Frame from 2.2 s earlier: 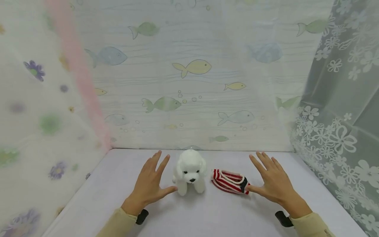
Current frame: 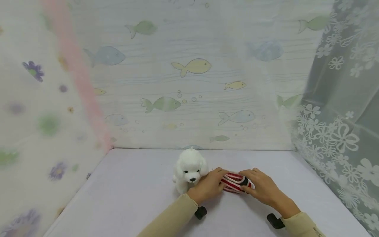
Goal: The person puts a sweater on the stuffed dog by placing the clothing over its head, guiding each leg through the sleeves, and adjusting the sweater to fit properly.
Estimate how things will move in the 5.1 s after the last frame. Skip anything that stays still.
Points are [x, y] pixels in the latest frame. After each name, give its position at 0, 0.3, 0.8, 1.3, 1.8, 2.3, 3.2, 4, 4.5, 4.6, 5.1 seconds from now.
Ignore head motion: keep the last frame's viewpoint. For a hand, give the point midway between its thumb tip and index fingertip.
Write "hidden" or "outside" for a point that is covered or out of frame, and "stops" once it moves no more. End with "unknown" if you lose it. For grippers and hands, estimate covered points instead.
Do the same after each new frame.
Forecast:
red and white striped sweater: [235, 182] [234, 183] [234, 184] [235, 188] [239, 188] [243, 183] [227, 156] [198, 154] [194, 159] [193, 160] [191, 160]
left hand: [226, 178] [228, 178] [225, 184] [226, 182] [230, 182] [234, 177] [217, 149] [188, 148] [183, 156] [182, 157] [180, 159]
right hand: [239, 180] [239, 183] [239, 187] [241, 185] [244, 184] [247, 176] [233, 150] [206, 147] [200, 156] [199, 157] [193, 161]

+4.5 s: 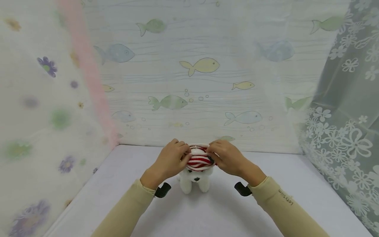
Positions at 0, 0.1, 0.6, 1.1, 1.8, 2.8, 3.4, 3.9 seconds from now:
white stuffed dog: [196, 174] [196, 174] [196, 174] [192, 175] [213, 187] [219, 180] [217, 178] [216, 176]
red and white striped sweater: [199, 159] [198, 159] [196, 160] [195, 162] [203, 166] [210, 174] stops
left hand: [189, 155] [188, 156] [186, 158] [187, 168] [194, 168] [201, 175] stops
right hand: [206, 155] [205, 157] [199, 160] [197, 164] [207, 172] [215, 175] stops

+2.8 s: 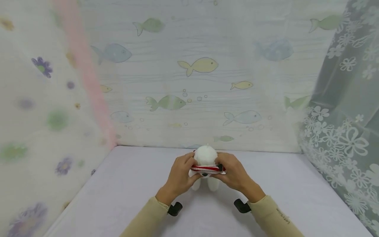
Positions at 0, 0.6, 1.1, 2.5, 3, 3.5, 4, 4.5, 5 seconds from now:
red and white striped sweater: [207, 169] [207, 169] [205, 170] [206, 176] [207, 176] [206, 172] [206, 167] [203, 162] [200, 160]
left hand: [198, 170] [197, 170] [198, 169] [197, 162] [199, 161] [198, 156] [198, 159] [193, 159] [189, 161]
right hand: [211, 170] [212, 169] [211, 170] [210, 162] [211, 161] [212, 156] [213, 154] [207, 161] [204, 168]

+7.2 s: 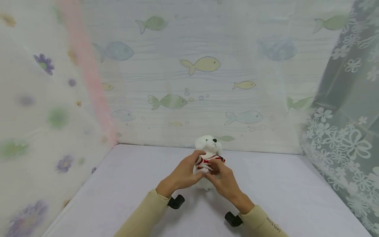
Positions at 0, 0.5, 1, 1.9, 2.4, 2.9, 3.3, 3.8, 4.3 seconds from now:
white stuffed dog: [207, 162] [210, 164] [211, 165] [210, 182] stops
red and white striped sweater: [210, 161] [207, 166] [205, 166] [207, 171] [209, 169] [205, 171] [208, 176] [211, 179] [212, 176]
right hand: [204, 169] [206, 172] [207, 169] [207, 172] [208, 168] [206, 173] [208, 169] [204, 168] [210, 162]

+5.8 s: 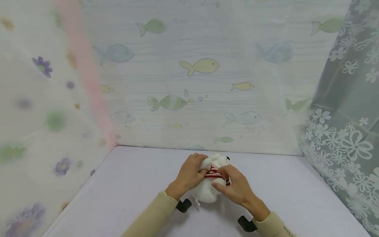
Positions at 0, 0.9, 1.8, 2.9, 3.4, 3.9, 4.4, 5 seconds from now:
white stuffed dog: [211, 178] [211, 167] [206, 163] [207, 164] [208, 164] [208, 164] [210, 165] [214, 178]
red and white striped sweater: [214, 174] [211, 166] [207, 158] [208, 161] [209, 162] [210, 162] [210, 165] [214, 173]
left hand: [206, 164] [195, 169] [205, 172] [205, 177] [206, 177] [207, 178] [208, 175] [209, 175]
right hand: [214, 179] [218, 175] [215, 164] [216, 165] [215, 165] [215, 166] [213, 168] [213, 169]

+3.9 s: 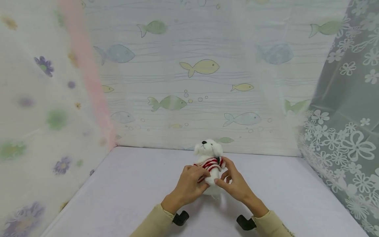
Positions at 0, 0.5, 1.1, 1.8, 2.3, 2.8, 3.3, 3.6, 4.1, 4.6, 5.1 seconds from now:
white stuffed dog: [210, 167] [211, 167] [216, 181] [211, 181] [206, 181] [207, 182] [211, 184] [212, 184] [214, 183] [213, 176] [208, 166]
red and white striped sweater: [211, 165] [212, 167] [216, 175] [214, 178] [208, 177] [208, 177] [210, 179] [212, 179] [216, 177] [211, 173] [208, 173]
left hand: [208, 180] [209, 178] [211, 178] [211, 177] [205, 175] [205, 177] [208, 177] [210, 178] [207, 177] [195, 169] [197, 174]
right hand: [216, 168] [214, 170] [215, 172] [213, 173] [212, 176] [215, 174] [215, 175] [215, 178] [223, 171] [226, 167] [222, 171]

